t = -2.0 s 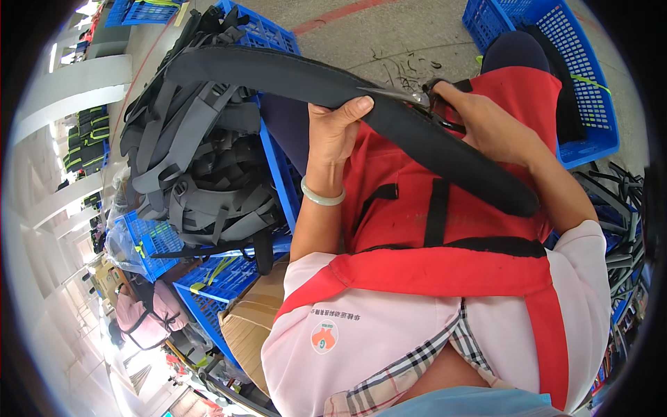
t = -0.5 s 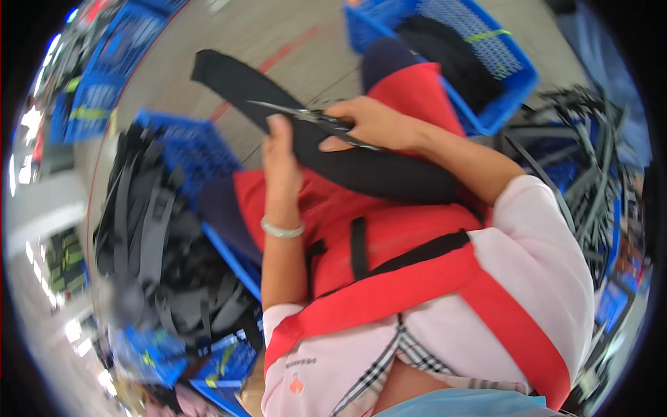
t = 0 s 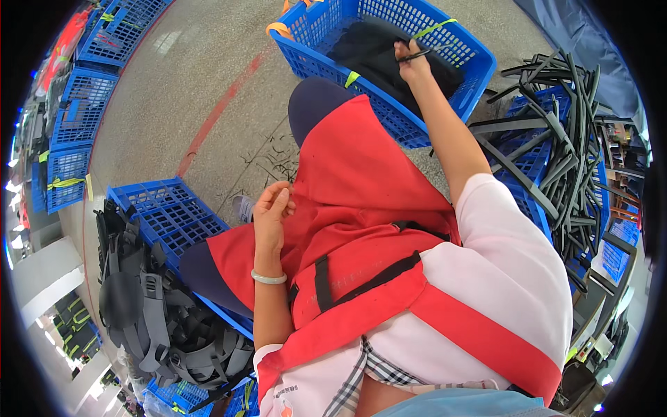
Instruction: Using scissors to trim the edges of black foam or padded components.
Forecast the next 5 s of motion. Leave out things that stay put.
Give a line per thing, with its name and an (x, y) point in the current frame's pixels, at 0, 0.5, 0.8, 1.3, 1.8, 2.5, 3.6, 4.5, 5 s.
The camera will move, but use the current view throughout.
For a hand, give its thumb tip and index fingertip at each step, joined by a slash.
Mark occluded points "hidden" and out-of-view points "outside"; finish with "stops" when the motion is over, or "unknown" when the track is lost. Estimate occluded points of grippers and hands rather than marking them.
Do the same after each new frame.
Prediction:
black-handled scissors: (415, 55) (389, 66) (345, 65) (375, 53) (389, 70) (394, 64) (384, 38) (252, 182) (279, 221)
black padded strap: hidden hidden hidden hidden hidden (390, 64) (366, 41) (197, 223) (190, 241)
left hand: (285, 190)/(287, 184) (292, 194)/(294, 187) (282, 205)/(282, 197) (288, 206)/(288, 199) (299, 208)/(300, 204) (297, 206)/(299, 202) (283, 174)/(286, 172) (241, 236)/(225, 206) (227, 253)/(220, 234)
right hand: (409, 39)/(406, 42) (374, 74)/(379, 74) (343, 85)/(342, 83) (366, 65)/(374, 65) (391, 79)/(398, 71) (387, 71)/(397, 67) (387, 46)/(387, 35) (258, 224)/(266, 212) (304, 264)/(295, 215)

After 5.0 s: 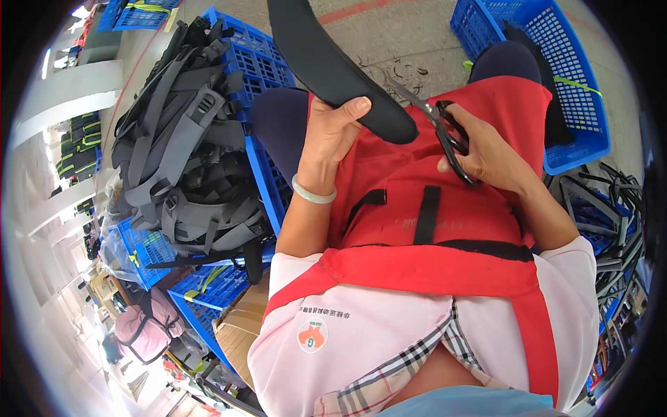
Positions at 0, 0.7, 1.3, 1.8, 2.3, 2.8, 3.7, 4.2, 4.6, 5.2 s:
black-handled scissors: (434, 114) (435, 123) (427, 122) (424, 118) (418, 114) (414, 111) (414, 108) (418, 111) (433, 100) (579, 105)
black padded strap: (325, 65) (329, 70) (324, 72) (330, 73) (329, 71) (316, 64) (341, 73) (341, 72) (354, 67) (544, 43)
left hand: (362, 103)/(362, 82) (367, 104)/(362, 80) (370, 109)/(365, 84) (360, 100)/(358, 82) (353, 102)/(353, 83) (370, 101)/(361, 84) (364, 98)/(362, 76) (370, 98)/(365, 84) (377, 99)/(376, 79) (385, 71)/(392, 55)
right hand: (434, 168)/(444, 123) (437, 178)/(454, 137) (427, 170)/(445, 133) (421, 159)/(440, 132) (425, 148)/(432, 117) (423, 142)/(428, 112) (422, 131)/(431, 111) (418, 139)/(430, 124) (420, 122)/(437, 112) (576, 83)/(573, 81)

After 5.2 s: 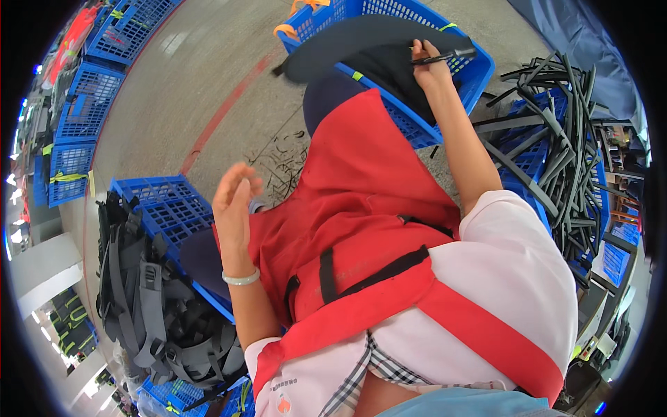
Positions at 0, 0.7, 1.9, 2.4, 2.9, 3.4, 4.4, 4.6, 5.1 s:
black-handled scissors: (440, 57) (403, 53) (282, 140) (258, 222) (272, 229) (238, 225) (243, 219) (232, 220) (229, 210)
black padded strap: (375, 31) (383, 53) hidden hidden hidden hidden hidden hidden hidden
black padded strap with gray buckled side: (149, 300) (149, 300) (141, 320) (167, 241) (180, 274) (174, 275) (169, 282) (164, 278) (161, 264)
left hand: (245, 185)/(244, 166) (263, 202)/(262, 191) (156, 308)/(139, 307) (206, 256)/(192, 240) (165, 286)/(163, 262) (187, 266)/(178, 266) (192, 261)/(182, 259) (193, 256)/(181, 252) (195, 244)/(183, 237)
right hand: (424, 40)/(422, 41) (388, 63)/(392, 64) (285, 152)/(290, 144) (271, 245)/(266, 226) (288, 248)/(283, 229) (267, 257)/(242, 215) (260, 258)/(254, 215) (249, 253)/(244, 216) (246, 244)/(241, 209)

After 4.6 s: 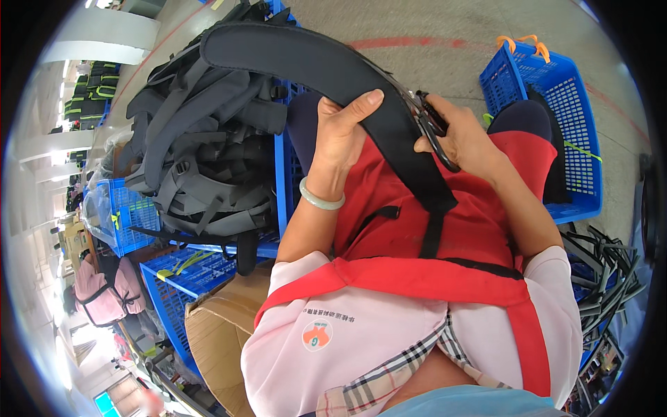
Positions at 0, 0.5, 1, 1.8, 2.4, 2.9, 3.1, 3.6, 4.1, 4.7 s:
black-handled scissors: (420, 109) (431, 101) (446, 56) (465, 73) (451, 96) (458, 84) (531, 82) (525, 100) (511, 105) (510, 121)
black padded strap with gray buckled side: (349, 75) (367, 63) (369, 21) (395, 165) (387, 161) (413, 161) (402, 135) (390, 94) (373, 85) (342, 53)
left hand: (378, 95)/(373, 80) (398, 88)/(394, 73) (394, 51)/(392, 38) (431, 124)/(428, 109) (417, 115)/(418, 96) (439, 126)/(435, 72) (422, 195)/(424, 196) (371, 99)/(375, 86) (370, 89)/(369, 74) (366, 73)/(363, 65)
right hand: (410, 146)/(426, 118) (420, 136)/(432, 111) (436, 98)/(439, 99) (444, 90)/(436, 102) (439, 134)/(441, 111) (441, 108)/(444, 104) (500, 96)/(494, 102) (498, 112)/(494, 111) (484, 127)/(479, 123) (490, 118)/(498, 115)

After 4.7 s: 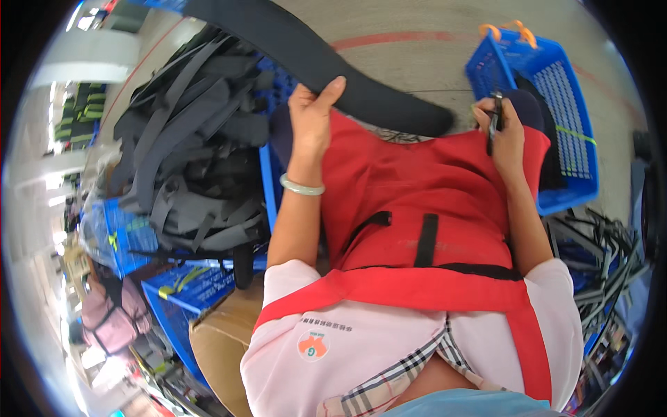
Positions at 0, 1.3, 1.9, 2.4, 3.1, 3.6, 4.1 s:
black-handled scissors: (495, 113) (544, 133) (514, 94) (503, 81) (521, 148) (562, 133) hidden
black padded strap with gray buckled side: (313, 63) (574, 120) (574, 120) hidden hidden hidden hidden
black padded strap: hidden hidden hidden hidden (520, 137) (548, 108) (494, 78)
left hand: (340, 80)/(336, 72) (390, 126)/(396, 119) (309, 117)/(311, 110) (319, 109)/(322, 104) (336, 115)/(340, 112) (384, 105)/(384, 98) (447, 126)/(448, 115)
right hand: (474, 112)/(483, 108) (533, 134)/(535, 142) (505, 95)/(510, 100) (497, 94)/(500, 97) (511, 153)/(524, 157) (554, 140)/(564, 138) (564, 65)/(568, 48)

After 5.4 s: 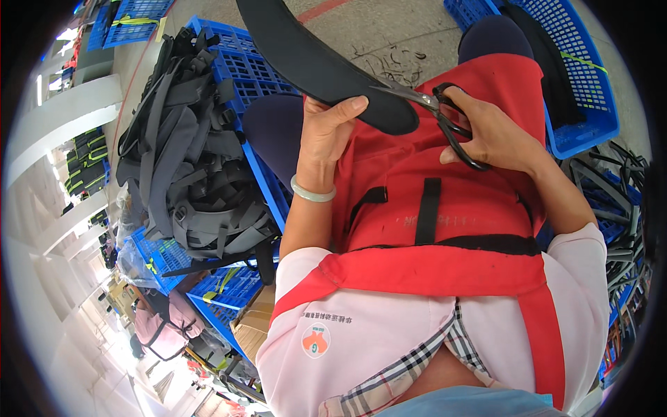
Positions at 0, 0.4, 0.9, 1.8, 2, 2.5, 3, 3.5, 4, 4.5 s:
black-handled scissors: (434, 102) (426, 102) (423, 103) (413, 100) (411, 95) (410, 93) (412, 98) (415, 95) (547, 45) (552, 91)
black padded strap: (311, 63) (312, 66) (309, 69) (313, 68) (324, 68) (317, 64) (325, 69) (335, 65) (480, 35) (538, 49)
left hand: (364, 100)/(354, 78) (367, 102)/(359, 86) (369, 106)/(361, 88) (362, 99)/(353, 82) (340, 80)/(336, 67) (360, 92)/(352, 73) (364, 96)/(357, 75) (377, 96)/(373, 80) (445, 85)/(452, 71) (411, 93)/(417, 84)
right hand: (441, 161)/(446, 103) (433, 162)/(446, 112) (424, 149)/(445, 114) (428, 131)/(428, 108) (428, 127)/(430, 105) (419, 132)/(421, 90) (418, 127)/(422, 101) (417, 119)/(426, 102) (518, 31)/(518, 35) (541, 76)/(543, 78)

